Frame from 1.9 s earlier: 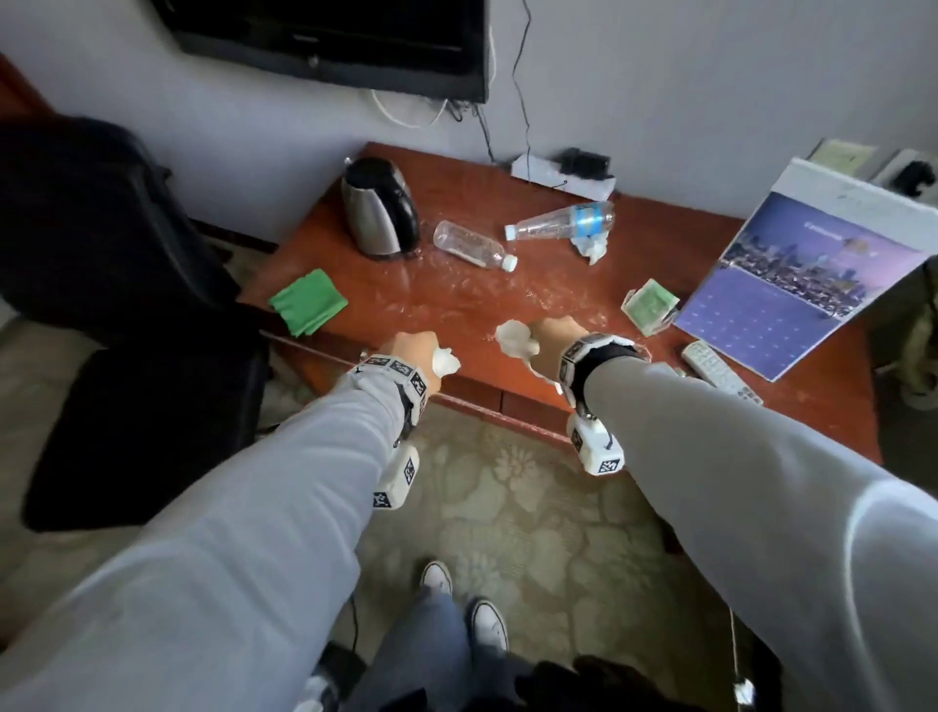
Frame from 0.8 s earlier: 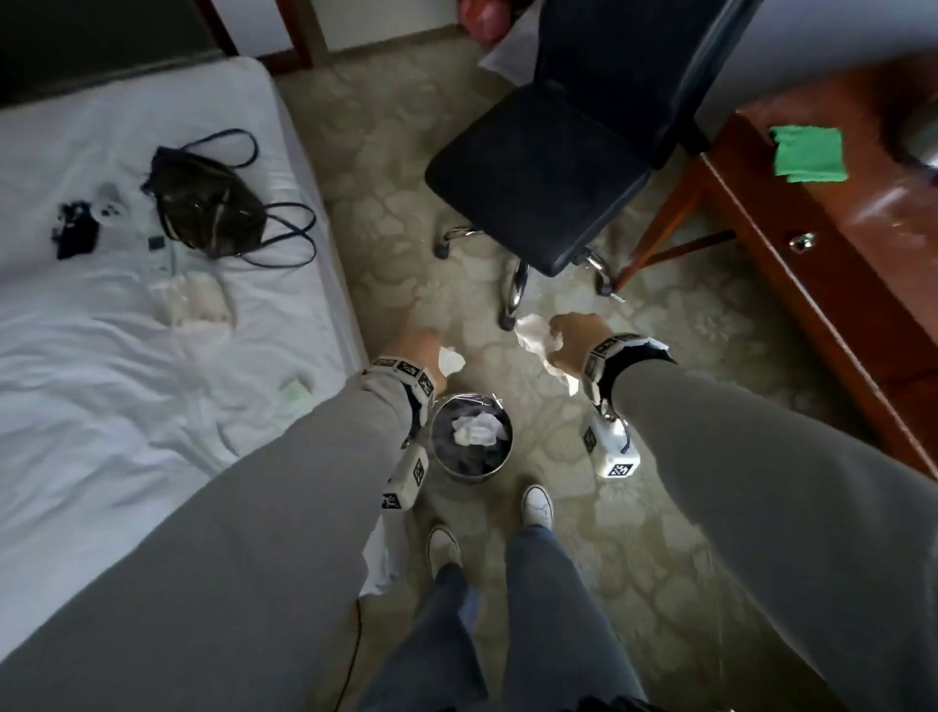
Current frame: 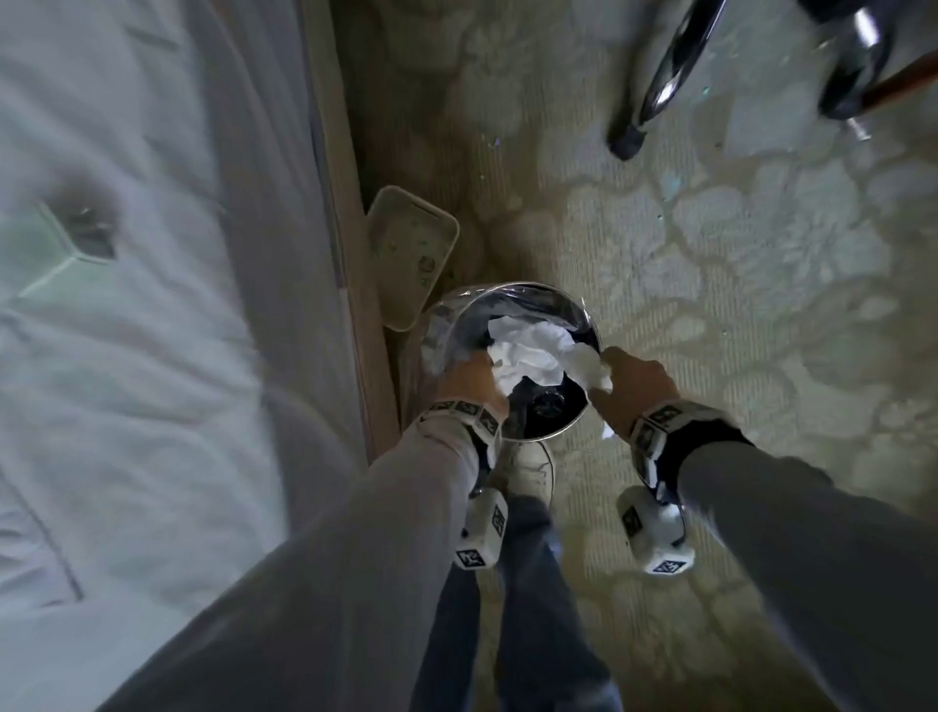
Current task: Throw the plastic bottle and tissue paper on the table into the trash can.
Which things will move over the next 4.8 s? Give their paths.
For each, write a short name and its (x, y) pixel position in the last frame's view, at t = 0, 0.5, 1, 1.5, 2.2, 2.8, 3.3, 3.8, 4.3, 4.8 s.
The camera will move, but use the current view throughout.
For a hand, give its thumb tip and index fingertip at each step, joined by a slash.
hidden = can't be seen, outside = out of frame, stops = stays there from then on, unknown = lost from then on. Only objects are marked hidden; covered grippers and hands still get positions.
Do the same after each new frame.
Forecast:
crumpled white tissue: (586, 367) (534, 349) stops
left hand: (501, 398)/(487, 369) (494, 402)/(487, 395) (494, 443)/(484, 431) unknown
right hand: (599, 385)/(603, 369) (548, 376)/(557, 334) (591, 415)/(589, 396) unknown

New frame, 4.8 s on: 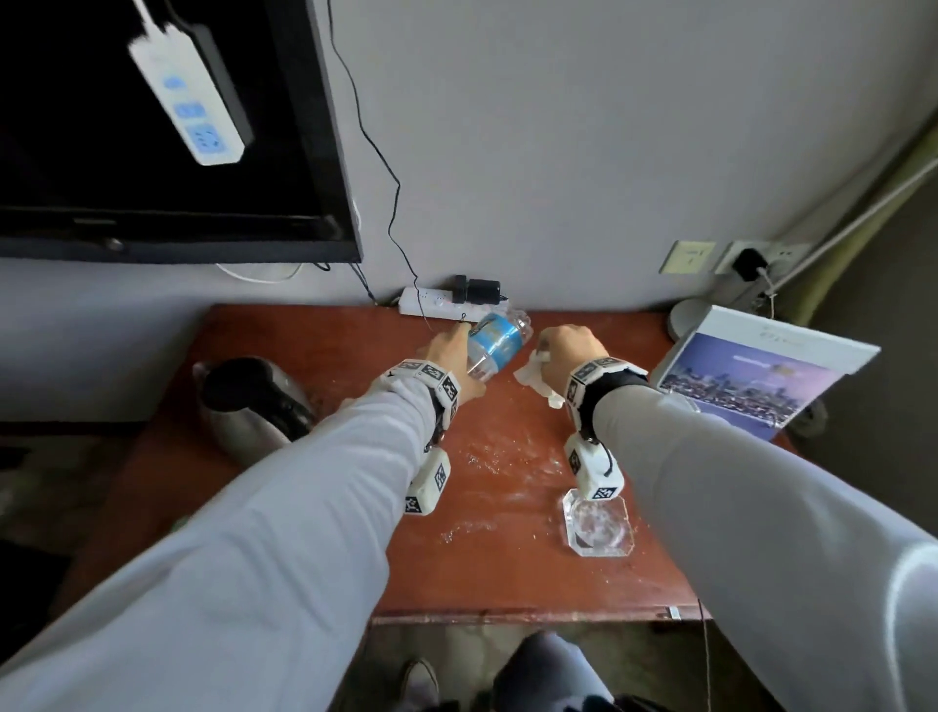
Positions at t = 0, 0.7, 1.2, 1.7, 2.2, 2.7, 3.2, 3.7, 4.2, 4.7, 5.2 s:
crumpled white tissue: (535, 377) outside outside outside outside hidden hidden hidden hidden hidden hidden
plastic bottle with blue label: (494, 346) outside outside outside outside stops
left hand: (483, 387)/(467, 339) outside outside outside outside outside outside outside (411, 561)/(412, 538) (385, 451)/(394, 408) (402, 445)/(403, 413)
right hand: (550, 361)/(540, 351) outside outside outside outside outside outside outside (564, 523)/(542, 514) (486, 414)/(476, 416) (486, 418)/(474, 424)

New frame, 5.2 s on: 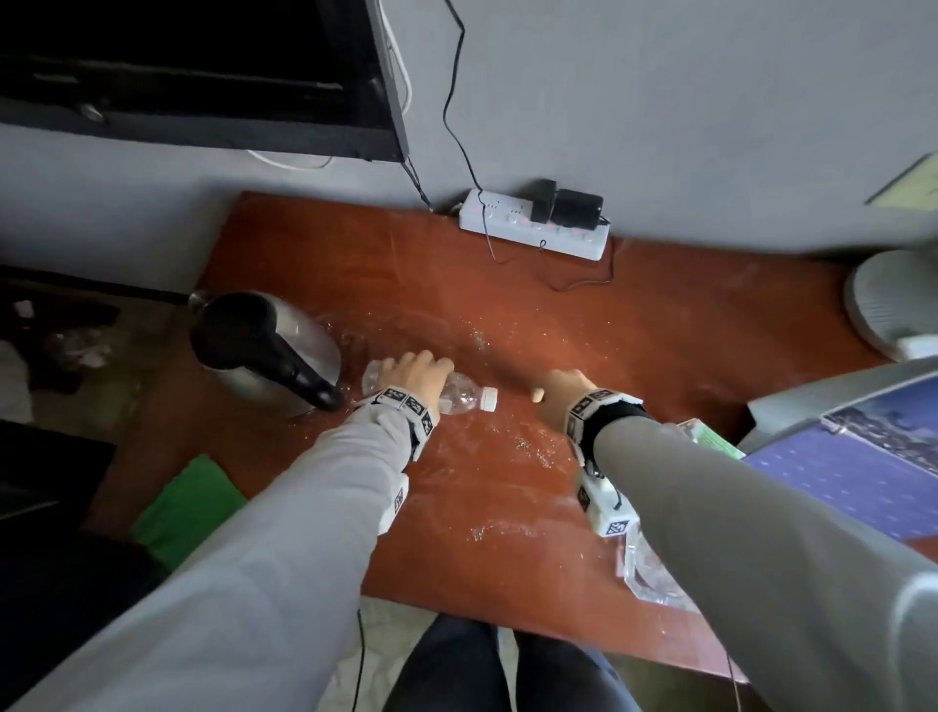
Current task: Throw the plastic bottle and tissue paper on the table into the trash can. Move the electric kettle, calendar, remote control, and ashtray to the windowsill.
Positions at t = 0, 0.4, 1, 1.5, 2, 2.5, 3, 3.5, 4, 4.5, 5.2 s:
clear plastic bottle with white cap: (428, 388) (452, 362) outside outside outside outside outside hidden hidden hidden hidden
left hand: (439, 413)/(447, 371) (461, 396)/(436, 362) outside outside outside outside outside outside outside (229, 654)/(227, 598) (200, 330)/(206, 315)
right hand: (549, 397)/(533, 396) (581, 374)/(564, 368) (541, 700)/(522, 668) outside outside outside outside outside outside (435, 618)/(425, 578) (295, 401)/(318, 394)

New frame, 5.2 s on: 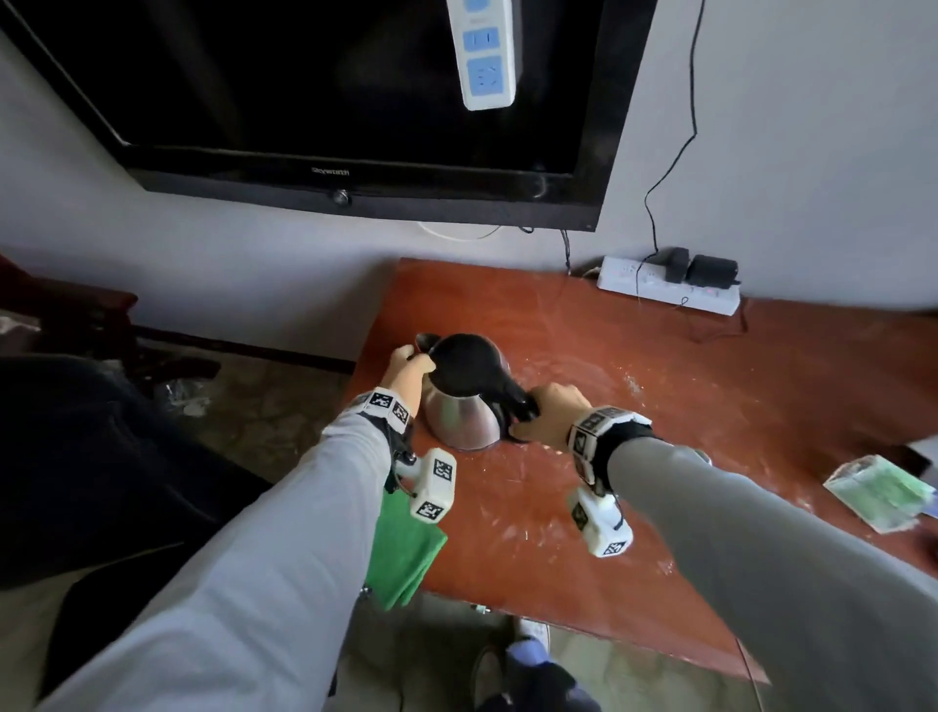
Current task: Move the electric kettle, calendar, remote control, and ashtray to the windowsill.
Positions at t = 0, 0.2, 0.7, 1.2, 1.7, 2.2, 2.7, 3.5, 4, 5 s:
steel electric kettle: (467, 391) (468, 388) (477, 388) (629, 401) outside outside hidden outside outside outside
left hand: (435, 363)/(425, 354) (440, 349)/(441, 344) (445, 357)/(451, 344) (612, 383)/(610, 337) outside unknown
right hand: (514, 427)/(527, 422) (512, 427)/(516, 421) (529, 416)/(536, 413) (703, 471)/(716, 461) outside unknown

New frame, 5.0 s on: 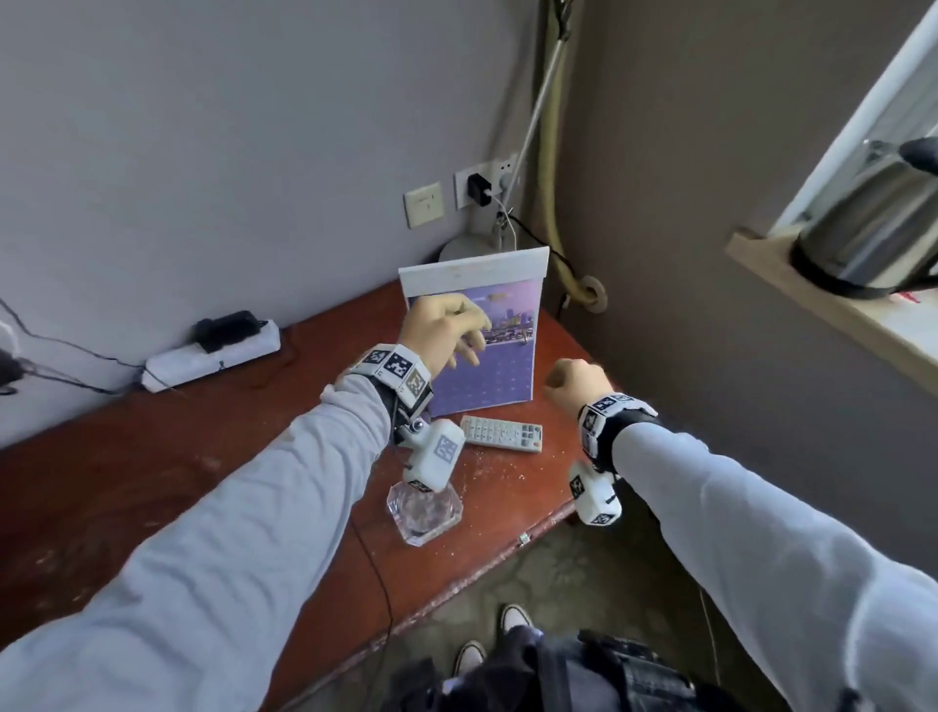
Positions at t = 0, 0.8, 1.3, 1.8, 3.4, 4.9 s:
purple desk calendar: (481, 330) (479, 329) (484, 327) (643, 309) outside outside
white remote control: (501, 433) (489, 433) (505, 406) (692, 396) outside hidden
left hand: (476, 326)/(483, 335) (442, 330)/(422, 310) (444, 330)/(431, 312) (601, 284)/(581, 259) outside (456, 373)/(465, 371)
right hand: (550, 391)/(547, 388) (500, 444)/(494, 419) (510, 420)/(513, 387) (690, 425)/(715, 384) outside (662, 437)/(652, 437)

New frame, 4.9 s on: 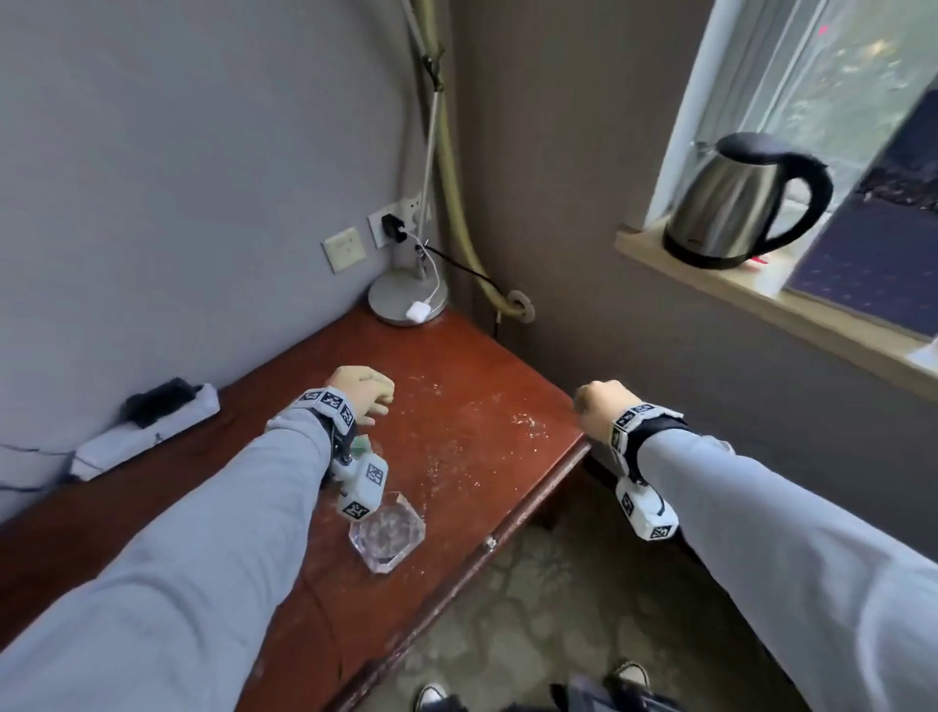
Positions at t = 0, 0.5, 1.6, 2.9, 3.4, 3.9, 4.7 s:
glass ashtray: (387, 531) (387, 531) (386, 532) (833, 413) outside outside outside
clear holder with green packets: (361, 445) (361, 445) (359, 458) outside outside outside outside
left hand: (386, 395)/(394, 392) (273, 475)/(279, 469) (368, 508)/(373, 507) (807, 414)/(756, 394) outside outside outside
right hand: (582, 416)/(575, 419) (386, 452)/(389, 426) (371, 474)/(375, 444) outside outside outside outside

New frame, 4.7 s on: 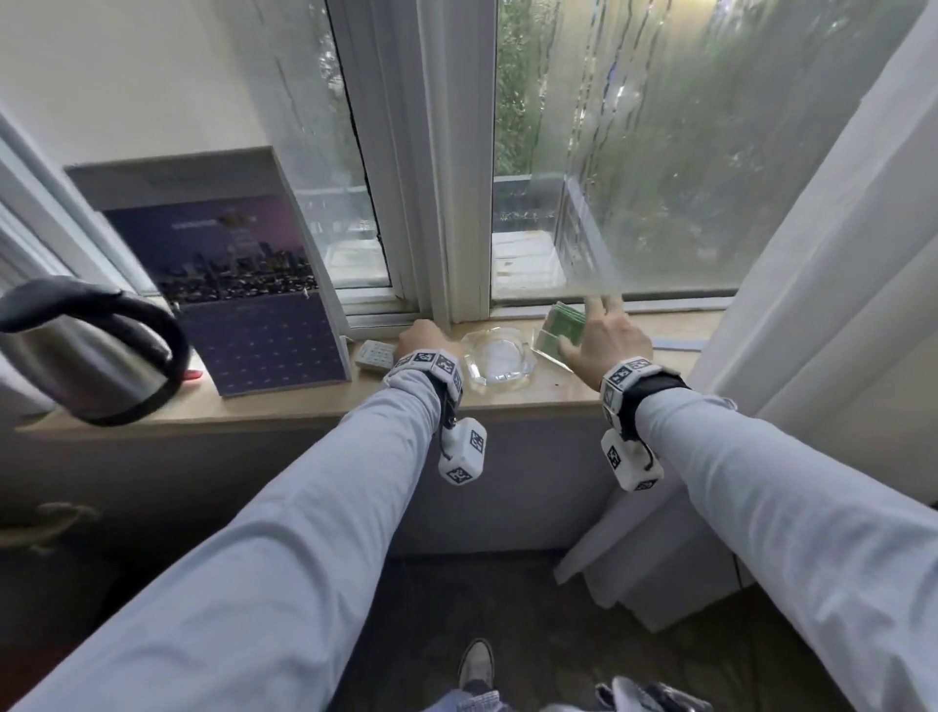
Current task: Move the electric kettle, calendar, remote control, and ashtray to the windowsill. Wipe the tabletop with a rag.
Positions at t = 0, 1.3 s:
right hand: (561, 337)/(585, 310) outside

